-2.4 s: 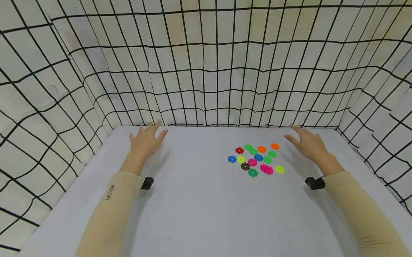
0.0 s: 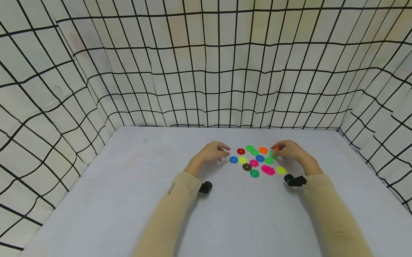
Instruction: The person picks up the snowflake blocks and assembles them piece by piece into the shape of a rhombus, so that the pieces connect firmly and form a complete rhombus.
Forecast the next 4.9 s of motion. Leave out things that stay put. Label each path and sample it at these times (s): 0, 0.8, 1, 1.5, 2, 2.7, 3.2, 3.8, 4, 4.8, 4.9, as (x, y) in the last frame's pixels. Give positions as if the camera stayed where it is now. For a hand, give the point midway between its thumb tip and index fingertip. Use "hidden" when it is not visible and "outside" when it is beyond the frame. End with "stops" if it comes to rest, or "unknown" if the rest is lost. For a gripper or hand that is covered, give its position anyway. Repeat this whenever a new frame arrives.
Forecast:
blue snowflake block: (234, 160) (234, 160) (233, 160) (233, 160) (232, 160) (228, 154) (221, 148) (217, 147) (219, 146) (222, 146) (223, 147)
light green snowflake block: (274, 155) (273, 154) (273, 154) (273, 153) (273, 153) (271, 151) (263, 146) (255, 142) (252, 141) (240, 142) (239, 142)
left hand: (222, 151) (226, 160) (225, 160) (224, 160) (224, 160) (220, 153) (214, 147) (210, 144) (212, 144) (215, 144) (216, 145)
right hand: (263, 151) (263, 154) (264, 154) (263, 153) (263, 153) (262, 149) (255, 145) (247, 141) (245, 140) (233, 140) (233, 140)

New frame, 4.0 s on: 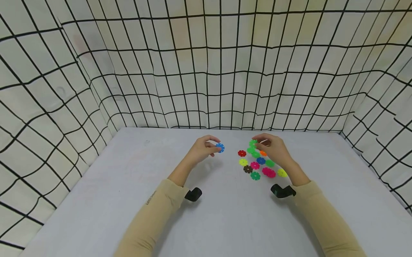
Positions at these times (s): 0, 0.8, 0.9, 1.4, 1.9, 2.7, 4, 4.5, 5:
light green snowflake block: (253, 143) (241, 144) (240, 144) (234, 148) (230, 148) (229, 147) (229, 147) (227, 146) (225, 146)
right hand: (246, 142) (234, 142) (234, 142) (228, 148) (224, 148) (225, 148) (226, 147) (228, 147) (238, 154)

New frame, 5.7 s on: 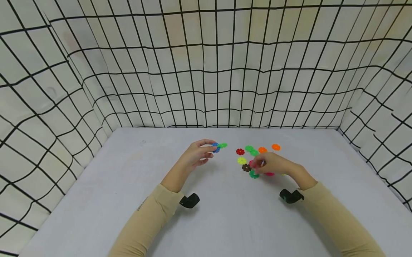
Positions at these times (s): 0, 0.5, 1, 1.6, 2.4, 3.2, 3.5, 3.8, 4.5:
dark green snowflake block: (254, 174) (254, 174) (255, 174) (252, 150) (240, 148) (235, 149) stops
right hand: (245, 171) (246, 173) (246, 172) (243, 147) (232, 145) (227, 146) stops

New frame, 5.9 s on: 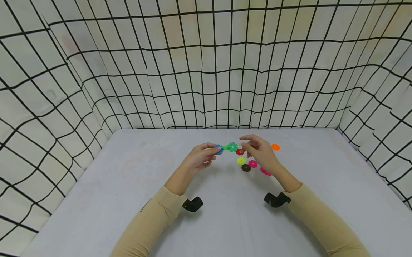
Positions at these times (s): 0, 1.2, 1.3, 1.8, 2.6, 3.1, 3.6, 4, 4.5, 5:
orange snowflake block: (276, 147) (276, 147) (276, 147) (275, 147) (275, 146) (276, 146) (276, 141) (273, 138) (265, 138) (257, 144)
right hand: (233, 142) (262, 141) (263, 142) (267, 147) (267, 147) (268, 145) (268, 139) (265, 136) (258, 136) (249, 142)

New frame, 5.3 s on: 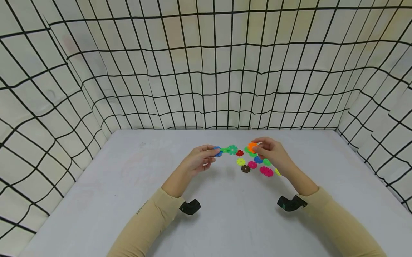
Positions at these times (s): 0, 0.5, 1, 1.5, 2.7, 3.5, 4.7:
orange snowflake block: (253, 147) (248, 149) (245, 150) (244, 152) (241, 154) (241, 153) (236, 144)
right hand: (244, 146) (240, 148) (237, 149) (238, 152) (236, 156) (237, 156) (244, 147)

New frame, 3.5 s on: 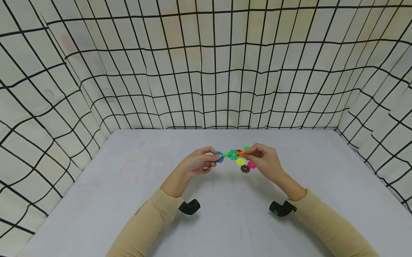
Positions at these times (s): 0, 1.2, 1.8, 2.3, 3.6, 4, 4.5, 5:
blue snowflake block: (220, 156) (214, 150) (213, 151) (213, 152) (213, 153) stops
light green snowflake block: (226, 155) (220, 148) (220, 149) (220, 150) (219, 151) stops
dark green snowflake block: (233, 154) (227, 146) (227, 148) (227, 148) (227, 149) (229, 152) stops
orange snowflake block: (241, 153) (236, 144) (235, 146) (235, 147) (235, 148) (238, 150) stops
pink snowflake block: (268, 173) (268, 173) (268, 173) (268, 173) (270, 172) (262, 156) (256, 149) (250, 148)
left hand: (211, 156) (206, 149) (206, 150) (206, 151) (206, 152) stops
right hand: (236, 156) (244, 147) (251, 159) (257, 171) (259, 169) (255, 154) (249, 146) (244, 145)

